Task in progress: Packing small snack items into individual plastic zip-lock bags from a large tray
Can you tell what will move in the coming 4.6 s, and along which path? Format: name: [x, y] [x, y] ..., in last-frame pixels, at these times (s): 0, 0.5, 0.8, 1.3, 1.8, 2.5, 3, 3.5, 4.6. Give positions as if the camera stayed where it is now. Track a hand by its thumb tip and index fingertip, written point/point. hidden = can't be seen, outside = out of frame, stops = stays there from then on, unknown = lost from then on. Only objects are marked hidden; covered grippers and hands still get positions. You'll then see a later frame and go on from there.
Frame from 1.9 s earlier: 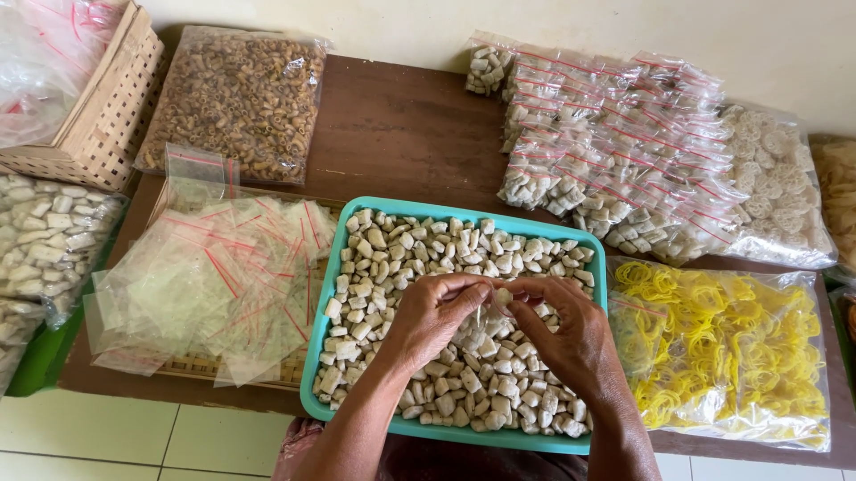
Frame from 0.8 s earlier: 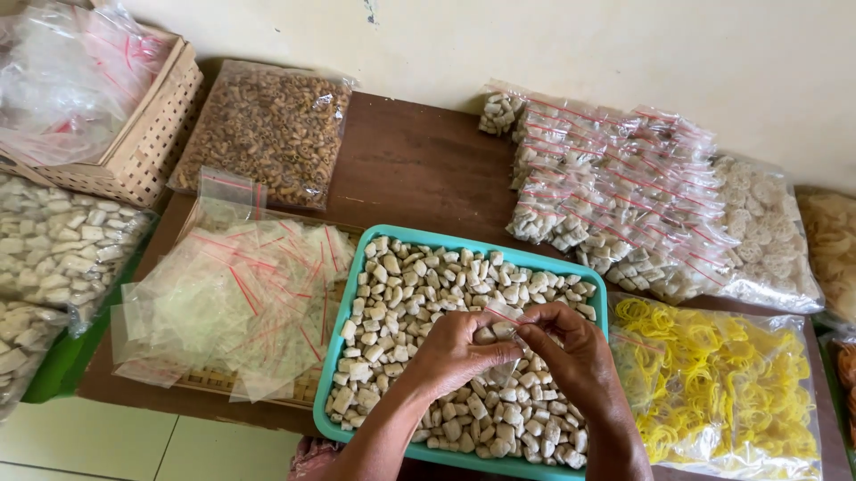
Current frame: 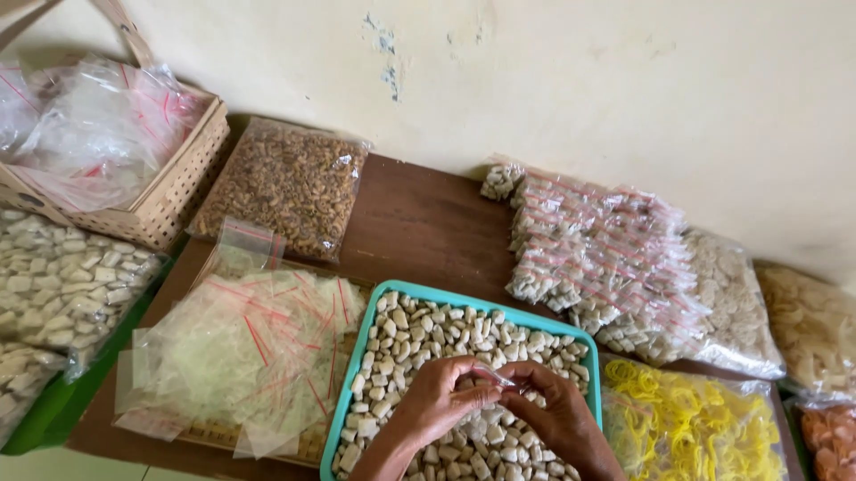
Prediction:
small zip-lock bag of pale snacks: [484, 398] [523, 181] [505, 178] [507, 179] [506, 192] stops
small clear zip-lock bag with red strip: hidden hidden hidden hidden hidden hidden hidden [219, 336] [490, 384]
left hand: [497, 398]/[492, 387] [474, 348]/[470, 318] [470, 352]/[472, 328] [471, 355]/[474, 333] [453, 353]/[460, 329] [261, 351]/[247, 313] [261, 349]/[242, 321] [238, 366]/[244, 350] [495, 399]/[465, 384]
right hand: [502, 400]/[496, 379] [551, 182]/[556, 182] [519, 176]/[523, 177] [525, 174]/[526, 161] [532, 382]/[522, 369] outside outside outside [511, 413]/[510, 390]

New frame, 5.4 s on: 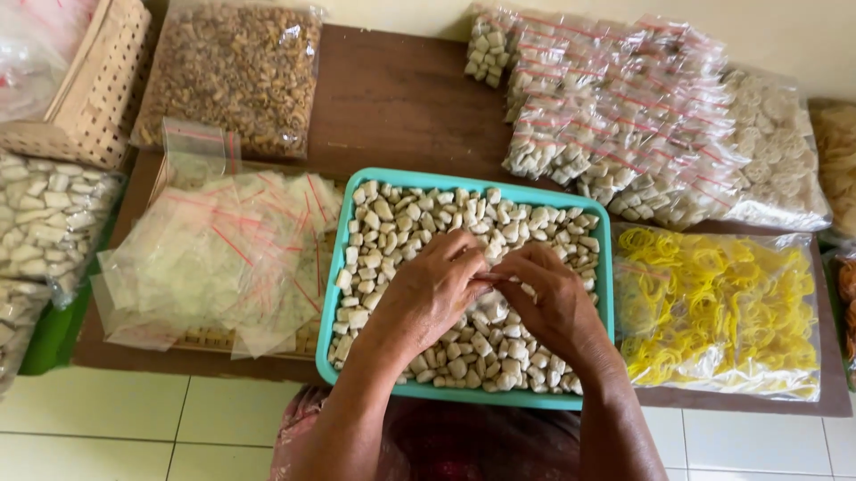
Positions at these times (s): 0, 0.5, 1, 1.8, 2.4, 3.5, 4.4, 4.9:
small clear zip-lock bag with red strip: [486, 285] [471, 260] [462, 222] [522, 271] [533, 280] [500, 250] [506, 268] [494, 267]
handful of pale snack pieces: hidden hidden hidden [594, 267] [594, 263] [503, 247] [508, 269] [500, 270]
left hand: [481, 283]/[479, 273] [464, 253]/[474, 248] [445, 247]/[450, 240] [483, 281]/[503, 284] [497, 290]/[520, 289] [472, 262]/[489, 255] [470, 285]/[497, 275] [468, 281]/[488, 272]
right hand: [498, 285]/[494, 283] [518, 286]/[503, 255] [467, 318]/[468, 296] [641, 234]/[618, 219] [667, 233]/[615, 235] [533, 314]/[536, 273] [518, 262]/[524, 246] [517, 283]/[500, 266]

